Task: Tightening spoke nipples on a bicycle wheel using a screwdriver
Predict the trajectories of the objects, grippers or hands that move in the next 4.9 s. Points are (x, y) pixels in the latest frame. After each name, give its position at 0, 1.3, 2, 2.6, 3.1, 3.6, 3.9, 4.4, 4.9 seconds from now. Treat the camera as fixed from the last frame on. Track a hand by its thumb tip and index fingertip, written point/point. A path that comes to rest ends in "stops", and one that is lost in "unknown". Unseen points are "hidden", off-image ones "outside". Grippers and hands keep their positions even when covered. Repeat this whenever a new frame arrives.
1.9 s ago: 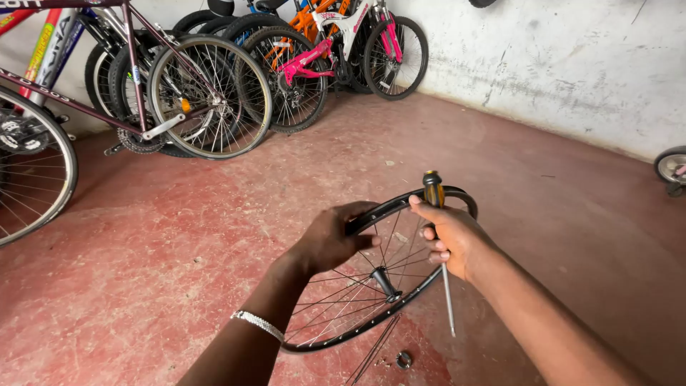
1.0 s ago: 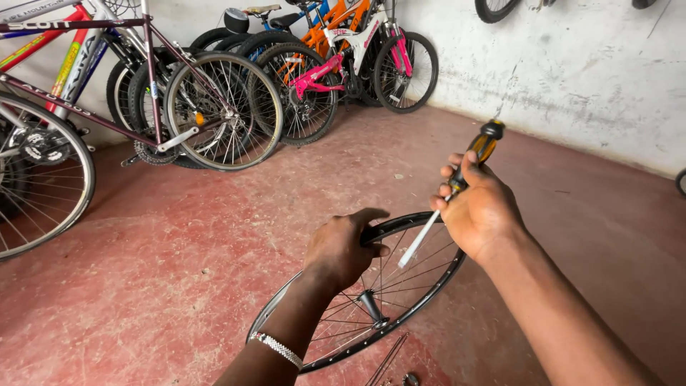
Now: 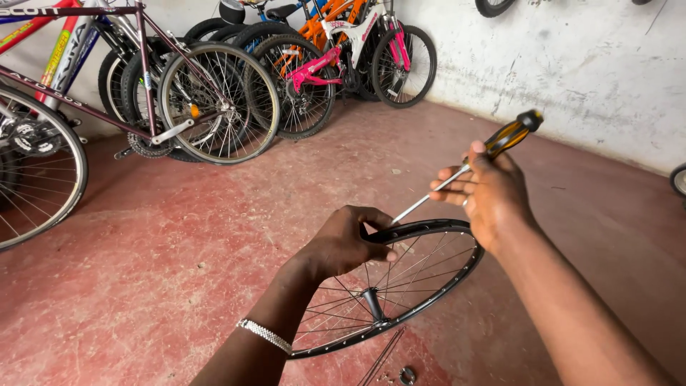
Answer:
black and yellow screwdriver: (472, 164) (454, 153) (437, 152) (440, 156) (443, 155) (450, 156) (453, 156) (453, 154) (439, 150)
left hand: (397, 262)/(394, 233) (416, 262)/(414, 240) (419, 260)/(420, 245) (415, 256)/(418, 241) (425, 265)/(429, 244) (423, 260)/(426, 244) (420, 257)/(422, 240) (424, 262)/(423, 247) (399, 246)/(371, 258)
right hand: (483, 141)/(474, 154) (429, 153)/(455, 145) (411, 153)/(483, 59) (439, 134)/(458, 55) (460, 92)/(448, 61) (490, 83)/(472, 65) (496, 80)/(492, 52) (499, 77)/(476, 60) (468, 106)/(488, 62)

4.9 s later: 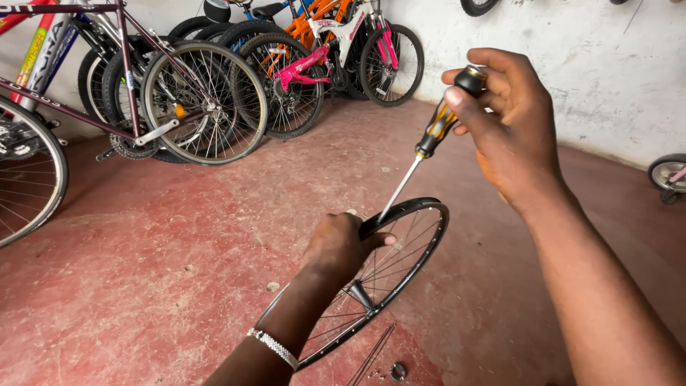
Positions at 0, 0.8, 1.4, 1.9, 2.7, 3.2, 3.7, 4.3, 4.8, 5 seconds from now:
black spoked bicycle wheel without tire: (357, 287) (368, 282) (377, 284) (390, 285) (384, 280) (385, 279) (382, 278) (396, 276) (393, 276) (374, 285)
black and yellow screwdriver: (427, 147) (460, 138) (436, 150) (430, 156) (424, 156) (397, 161) (413, 154) (436, 149) (441, 148) (449, 132)
left hand: (390, 244)/(363, 256) (361, 261)/(359, 252) (378, 260)/(374, 260) (399, 273)/(400, 269) (392, 254)/(391, 259) (393, 255)/(392, 256) (407, 265)/(393, 255) (414, 262)/(391, 266) (387, 254)/(387, 261) (370, 247)/(370, 250)
right hand: (454, 102)/(473, 58) (469, 114)/(511, 52) (446, 113)/(484, 51) (433, 125)/(457, 59) (413, 132)/(461, 70) (386, 147)/(386, 62) (417, 117)/(421, 58) (442, 119)/(445, 61) (434, 138)/(455, 45) (442, 126)/(484, 29)

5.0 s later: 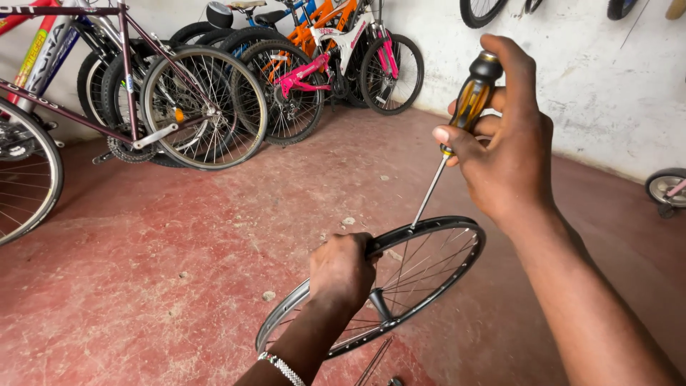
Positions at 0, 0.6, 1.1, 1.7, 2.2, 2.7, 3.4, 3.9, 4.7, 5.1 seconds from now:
black spoked bicycle wheel without tire: (373, 293) (344, 283) (343, 281) (341, 280) stops
black and yellow screwdriver: (452, 142) (400, 171) (400, 167) (388, 176) (386, 171) (384, 171) (397, 165) stops
left hand: (370, 254)/(370, 258) (352, 257)/(358, 261) (352, 254)/(356, 257) (355, 250)/(354, 256) (341, 243)/(347, 248) (345, 241)/(352, 247) (347, 243)/(353, 246) stops
right hand: (445, 135)/(490, 42) (395, 172)/(423, 83) (400, 170)/(426, 85) (377, 159)/(404, 102) (405, 132)/(417, 97) (414, 133)/(397, 97) (394, 137)/(416, 92) (391, 140)/(409, 88) (418, 132)/(422, 95) (418, 125)/(419, 86)

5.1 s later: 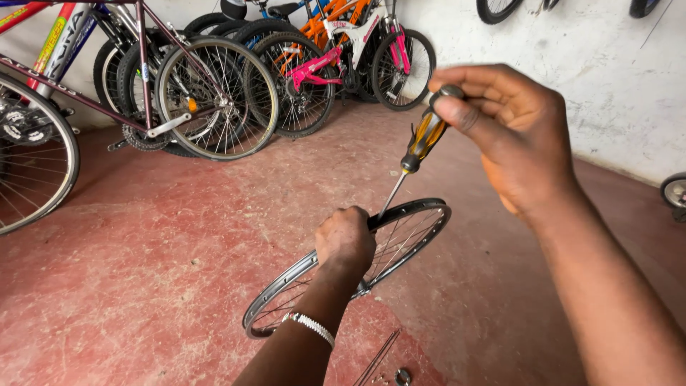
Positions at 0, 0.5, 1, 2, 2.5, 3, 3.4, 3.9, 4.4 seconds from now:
black spoked bicycle wheel without tire: (349, 269) (353, 269) (352, 269) (350, 268) (360, 269) (369, 274) (373, 271) stops
black and yellow screwdriver: (414, 158) (411, 159) (419, 163) (425, 167) (434, 242) (453, 219) (466, 166) (458, 164) (418, 166)
left hand: (364, 233)/(363, 235) (365, 236)/(368, 237) (365, 237)/(365, 238) (372, 233)/(365, 235) (387, 253)/(387, 226) (378, 267)/(387, 245) (389, 268)/(395, 243) (390, 265)/(397, 238) (395, 265)/(399, 238)
right hand: (441, 116)/(443, 77) (443, 111)/(439, 83) (456, 123)/(466, 69) (416, 142)/(415, 130) (390, 225)/(397, 212) (438, 176)/(441, 186) (502, 111)/(472, 119) (498, 118)/(457, 131) (404, 157)/(411, 136)

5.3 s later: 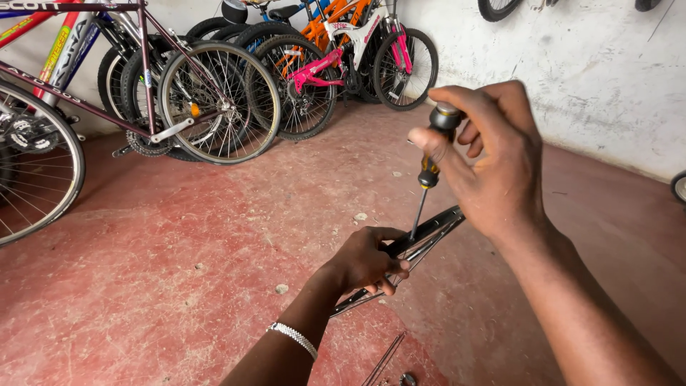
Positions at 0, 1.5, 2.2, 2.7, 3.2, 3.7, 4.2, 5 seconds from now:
black spoked bicycle wheel without tire: (384, 270) (375, 266) (374, 266) (373, 265) (374, 264) (372, 263) (375, 266) (369, 263)
black and yellow screwdriver: (430, 174) (437, 161) (438, 162) (440, 162) (441, 157) (437, 158) (435, 159) (443, 146)
left hand: (399, 266)/(412, 239) (401, 248)/(399, 227) (401, 249)/(399, 228) (400, 248)/(396, 226) (401, 247)/(396, 225) (400, 247)/(397, 226) (403, 250)/(401, 230) (382, 239)/(394, 227)
right hand: (418, 135)/(434, 98) (448, 108)/(452, 90) (453, 111)/(460, 84) (467, 116)/(472, 89) (471, 117)/(468, 86) (459, 126)/(462, 88) (453, 127)/(454, 82) (436, 148)/(440, 141)

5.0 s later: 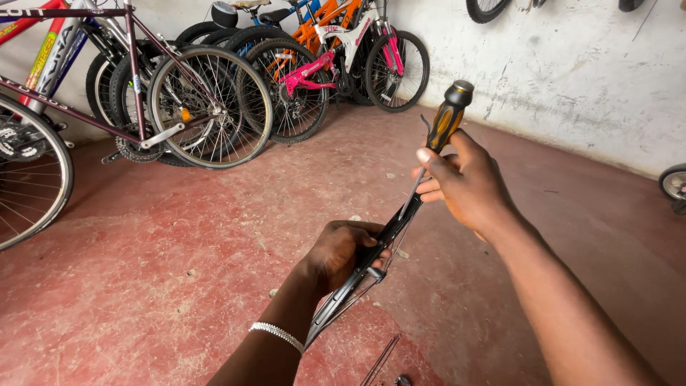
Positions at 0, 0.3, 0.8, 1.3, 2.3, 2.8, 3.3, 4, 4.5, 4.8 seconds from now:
black and yellow screwdriver: (432, 150) (431, 145) (421, 146) (417, 153) (430, 164) (421, 161) (414, 157) (418, 164) stops
left hand: (375, 244)/(387, 231) (368, 249)/(382, 224) (369, 243)/(383, 218) (369, 242)/(381, 216) (376, 239)/(388, 221) (373, 229)/(380, 222) (368, 226)/(377, 220) (383, 233)/(391, 230) stops
right hand: (425, 153)/(430, 145) (423, 142)/(428, 143) (404, 146)/(418, 150) (401, 157)/(417, 156) (447, 120)/(456, 91) (428, 111)/(439, 81) (435, 114)/(437, 83) (427, 110)/(433, 92) (414, 123)/(433, 85) (458, 112)/(441, 86)

